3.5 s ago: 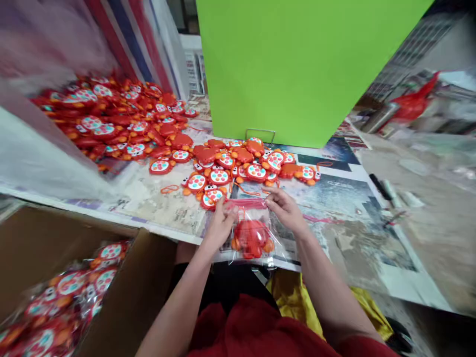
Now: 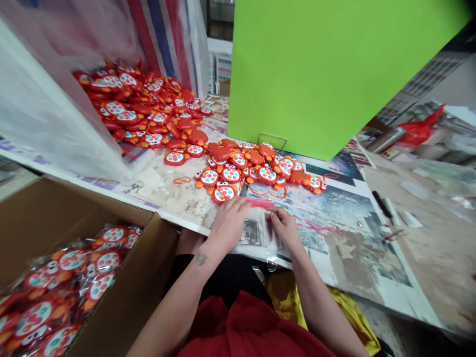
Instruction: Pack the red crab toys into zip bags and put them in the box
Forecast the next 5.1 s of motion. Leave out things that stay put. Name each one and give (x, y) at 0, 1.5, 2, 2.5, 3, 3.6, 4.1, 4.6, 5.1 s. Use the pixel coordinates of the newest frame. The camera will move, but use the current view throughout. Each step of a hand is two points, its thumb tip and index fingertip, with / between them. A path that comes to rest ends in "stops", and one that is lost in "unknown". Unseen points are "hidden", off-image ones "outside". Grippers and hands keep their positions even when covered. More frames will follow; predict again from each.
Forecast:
red crab toy: (225, 193) (271, 194) (270, 194) (256, 210) (256, 211) (255, 225) (255, 227) (252, 231) (258, 228)
left hand: (238, 217)/(250, 207) (248, 211)/(247, 209) (257, 214)/(255, 214) (259, 213)/(258, 214) (254, 209)/(253, 210) (245, 203)/(241, 198) (249, 207)/(248, 203) (245, 210)/(248, 199) (245, 211)/(249, 203)
right hand: (271, 213)/(267, 212) (270, 197)/(274, 186) (270, 199)/(273, 185) (257, 197)/(246, 198) (266, 206)/(259, 195) (273, 195)/(267, 187) (253, 204)/(248, 192) (245, 201)/(239, 185) (270, 193)/(267, 185)

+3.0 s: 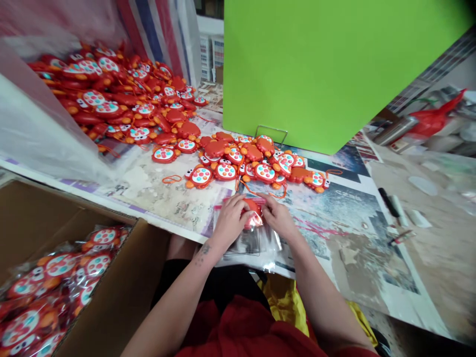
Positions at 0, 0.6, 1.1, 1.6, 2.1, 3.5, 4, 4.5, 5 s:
red crab toy: (253, 213) (251, 231) (250, 233) (247, 237) (253, 233) (247, 237) (246, 237) (252, 234) (247, 238)
left hand: (250, 211)/(249, 213) (240, 205)/(236, 200) (243, 211)/(244, 205) (240, 213)/(243, 201) (240, 214)/(245, 205) (237, 216)/(243, 204) stops
right hand: (264, 208)/(256, 195) (270, 198)/(265, 187) (248, 207)/(243, 194) (240, 203)/(233, 186) (267, 194)/(264, 186) (242, 206)/(240, 204) (242, 204)/(242, 206) (266, 202)/(266, 200) (239, 208)/(241, 203)

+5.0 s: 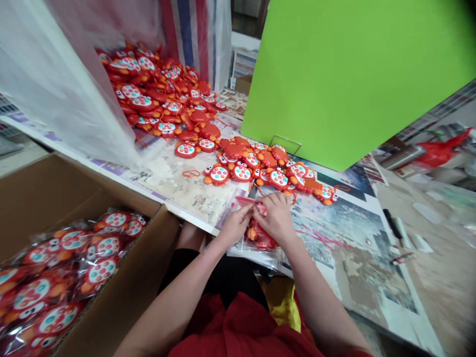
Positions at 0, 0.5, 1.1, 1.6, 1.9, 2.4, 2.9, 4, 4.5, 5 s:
left hand: (250, 215)/(260, 204) (251, 215)/(260, 204) (252, 214)/(259, 203) (252, 215)/(261, 204) (252, 214)/(257, 204) (251, 213)/(257, 205) (251, 213)/(257, 203) (250, 209)/(253, 208) (251, 207)/(252, 199) (254, 211)/(254, 202)
right hand: (255, 207)/(256, 203) (258, 202)/(258, 204) (257, 205)/(253, 198) (264, 201)/(265, 197) (313, 211)/(320, 206) (311, 216)/(306, 209) (309, 215)/(303, 217) (268, 202)/(266, 214) (262, 202)/(258, 206) (278, 206)/(278, 198)

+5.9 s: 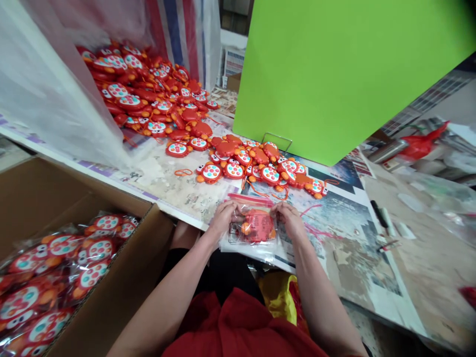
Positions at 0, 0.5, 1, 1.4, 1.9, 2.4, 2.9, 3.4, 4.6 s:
red crab toy: (257, 226) (239, 211) hidden hidden hidden hidden hidden hidden hidden
clear zip bag: (254, 226) (240, 213) hidden hidden hidden hidden hidden hidden hidden
red crab toy: (315, 186) (315, 186) (315, 186) (315, 186) (306, 193) (294, 191) (277, 190) (257, 201) (252, 232)
clear zip bag: hidden (254, 228) (254, 228) (254, 228) (255, 225) (258, 226) (256, 221) (256, 221) (263, 222)
left hand: (241, 206)/(240, 212) (218, 197)/(213, 181) unknown
right hand: (275, 209)/(275, 212) (265, 209)/(264, 206) (264, 210)/(261, 207) (300, 188)/(301, 182) (297, 198)/(307, 188) (287, 198)/(292, 183) (279, 191)/(281, 184) (259, 195)/(254, 191) (264, 200)/(264, 187)

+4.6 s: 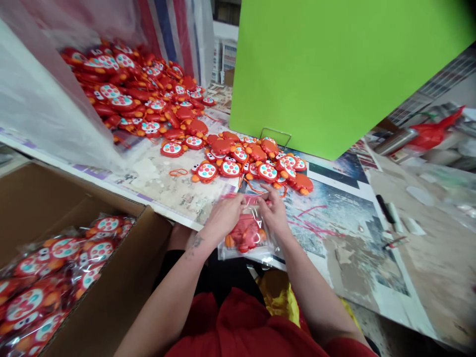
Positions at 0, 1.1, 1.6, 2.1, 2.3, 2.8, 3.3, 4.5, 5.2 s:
red crab toy: (246, 233) (260, 228) (262, 228) (258, 226) (257, 227) (257, 226) (257, 224) hidden hidden
clear zip bag: (245, 228) (255, 229) (258, 227) (254, 223) (254, 223) (253, 224) (255, 225) (5, 244) hidden
left hand: (243, 206)/(244, 207) (252, 206)/(257, 198) (252, 207)/(260, 201) (245, 203)/(250, 201) (246, 204)/(250, 202) (248, 204)/(248, 206) (242, 205)/(243, 206) unknown
right hand: (260, 199)/(259, 185) (262, 199)/(257, 191) (271, 196)/(271, 194) (337, 223)/(335, 217) (332, 225)/(327, 213) (273, 208)/(272, 209) (280, 211)/(279, 211) (276, 214)/(268, 204) (264, 214)/(262, 202)

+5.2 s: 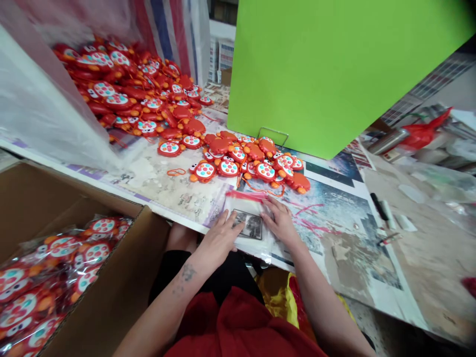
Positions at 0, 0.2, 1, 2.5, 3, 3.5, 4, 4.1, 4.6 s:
red crab toy: (299, 182) (299, 182) hidden (256, 209) (255, 210) (254, 223) stops
left hand: (232, 247)/(245, 224) (247, 244)/(246, 220) (250, 210)/(249, 204) (256, 208)/(254, 208) (253, 207)/(252, 208) (245, 198)/(240, 188) (244, 204)/(248, 196) (244, 205)/(249, 195) (245, 207)/(252, 200)

